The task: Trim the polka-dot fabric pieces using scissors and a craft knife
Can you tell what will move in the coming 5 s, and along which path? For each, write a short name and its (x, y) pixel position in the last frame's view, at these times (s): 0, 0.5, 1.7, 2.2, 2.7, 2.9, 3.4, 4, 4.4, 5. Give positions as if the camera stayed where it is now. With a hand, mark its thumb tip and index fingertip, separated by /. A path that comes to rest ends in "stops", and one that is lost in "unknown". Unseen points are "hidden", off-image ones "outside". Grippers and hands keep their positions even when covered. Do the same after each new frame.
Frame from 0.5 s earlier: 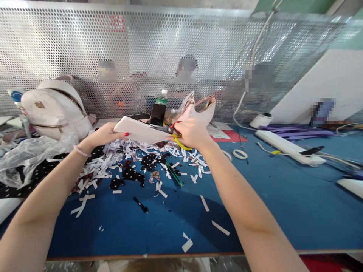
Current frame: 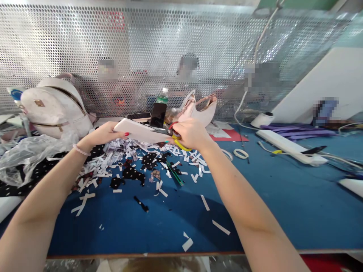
polka-dot fabric on white card: (142, 132) (142, 132) (139, 135) (138, 134) (143, 119) (143, 120) (148, 123) (148, 119) stops
red and yellow scissors: (174, 135) hidden (168, 135) (170, 134) (172, 147) (172, 152) stops
left hand: (129, 136)/(128, 135) (130, 136)/(129, 136) (134, 137)/(140, 133) (131, 133)/(139, 129) (117, 127)/(133, 118) (119, 129)/(136, 121) (132, 130)/(147, 127) (134, 135)/(149, 133) (137, 138)/(150, 135) (137, 139)/(149, 136)

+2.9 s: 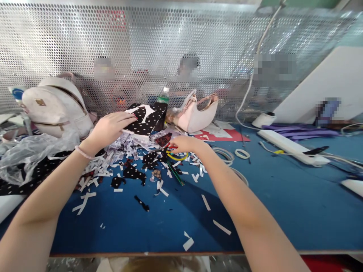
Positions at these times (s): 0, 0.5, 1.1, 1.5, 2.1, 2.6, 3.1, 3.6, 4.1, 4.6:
polka-dot fabric on white card: (144, 119) (148, 123) (149, 118) (150, 118) (151, 119) (151, 120) (150, 138) (149, 142) (151, 141) (152, 138)
left hand: (120, 128)/(137, 120) (133, 130)/(148, 127) (135, 134)/(150, 132) (138, 137)/(151, 134) (138, 139)/(150, 135) (138, 139)/(152, 136) (141, 153)/(159, 150) (147, 161)/(161, 159) (151, 165)/(161, 160) (145, 161)/(160, 160)
right hand: (172, 152)/(173, 150) (158, 126)/(160, 140) (161, 124)/(164, 136) (162, 124)/(164, 137) (163, 130)/(165, 137) (163, 130)/(164, 137) (162, 135)/(163, 140) (159, 141)/(164, 145) (163, 141)/(167, 145) (162, 140)/(171, 143)

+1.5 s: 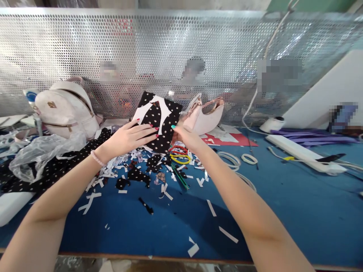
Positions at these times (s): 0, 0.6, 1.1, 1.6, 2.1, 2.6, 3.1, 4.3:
polka-dot fabric on white card: (156, 121) (157, 121) (157, 123) (155, 141) (154, 144) (156, 144) (157, 140) (161, 131)
left hand: (144, 140)/(157, 137) (144, 141)/(156, 138) (144, 142)/(158, 139) (146, 155)/(165, 153) (152, 163)/(166, 161) (155, 167)/(166, 163) (150, 163)/(165, 163) (152, 157)/(159, 158)
right hand: (168, 127)/(170, 139) (169, 132)/(171, 140) (169, 133)/(170, 140) (167, 138)/(168, 143) (164, 143)/(169, 148) (168, 144)/(172, 148) (167, 142)/(176, 146) (170, 140)/(174, 145)

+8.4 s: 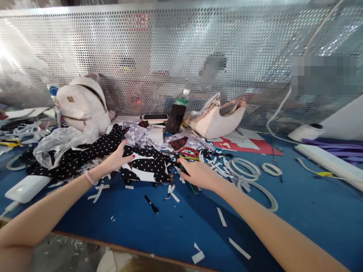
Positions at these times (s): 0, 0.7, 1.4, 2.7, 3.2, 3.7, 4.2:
polka-dot fabric on white card: (146, 165) (152, 171) (154, 179) (154, 190) (154, 192) stops
green craft knife: (187, 177) (188, 160) (195, 159) hidden (168, 163) (165, 161) (161, 160)
left hand: (135, 154)/(127, 139) (140, 164)/(138, 152) (139, 171)/(142, 163) (140, 197)/(156, 183) (140, 198)/(154, 184) (139, 198)/(154, 185) (139, 198)/(151, 189)
right hand: (182, 169)/(179, 163) (194, 163)/(187, 156) (192, 160)/(198, 163) (158, 187)/(159, 192) (155, 186)/(155, 192) (152, 186)/(155, 192) (151, 187)/(154, 191)

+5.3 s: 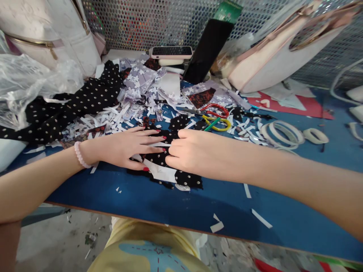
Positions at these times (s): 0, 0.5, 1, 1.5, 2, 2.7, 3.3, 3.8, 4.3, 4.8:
green craft knife: (211, 125) (239, 142) (221, 170) (186, 176) (193, 180) (200, 189) (224, 175) (230, 177) (232, 178) (238, 183)
left hand: (146, 169)/(165, 152) (148, 169)/(167, 152) (147, 170)/(166, 151) (152, 176)/(165, 152) (154, 176)/(165, 152) (152, 175)/(164, 151) stops
right hand: (178, 156)/(183, 164) (188, 162)/(191, 172) (199, 170)/(197, 182) (219, 183)/(206, 189) (228, 192)/(213, 194) (230, 203)/(215, 207) (204, 173)/(197, 180) (207, 173)/(199, 180) (206, 174)/(196, 177) (208, 177)/(198, 180)

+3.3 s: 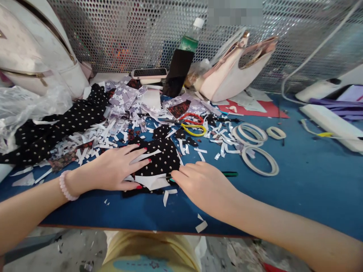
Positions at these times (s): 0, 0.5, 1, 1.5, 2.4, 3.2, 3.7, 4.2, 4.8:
green craft knife: (201, 177) (205, 178) (206, 179) (211, 182) (219, 193) (209, 183) (204, 178) (212, 182) (219, 197)
right hand: (185, 177)/(180, 185) (186, 177)/(181, 184) (185, 177)/(178, 181) (187, 180)/(181, 184) (201, 192)/(191, 197) (191, 180)/(185, 188) (187, 177)/(181, 184) (193, 181)/(186, 187) (200, 192)/(187, 192)

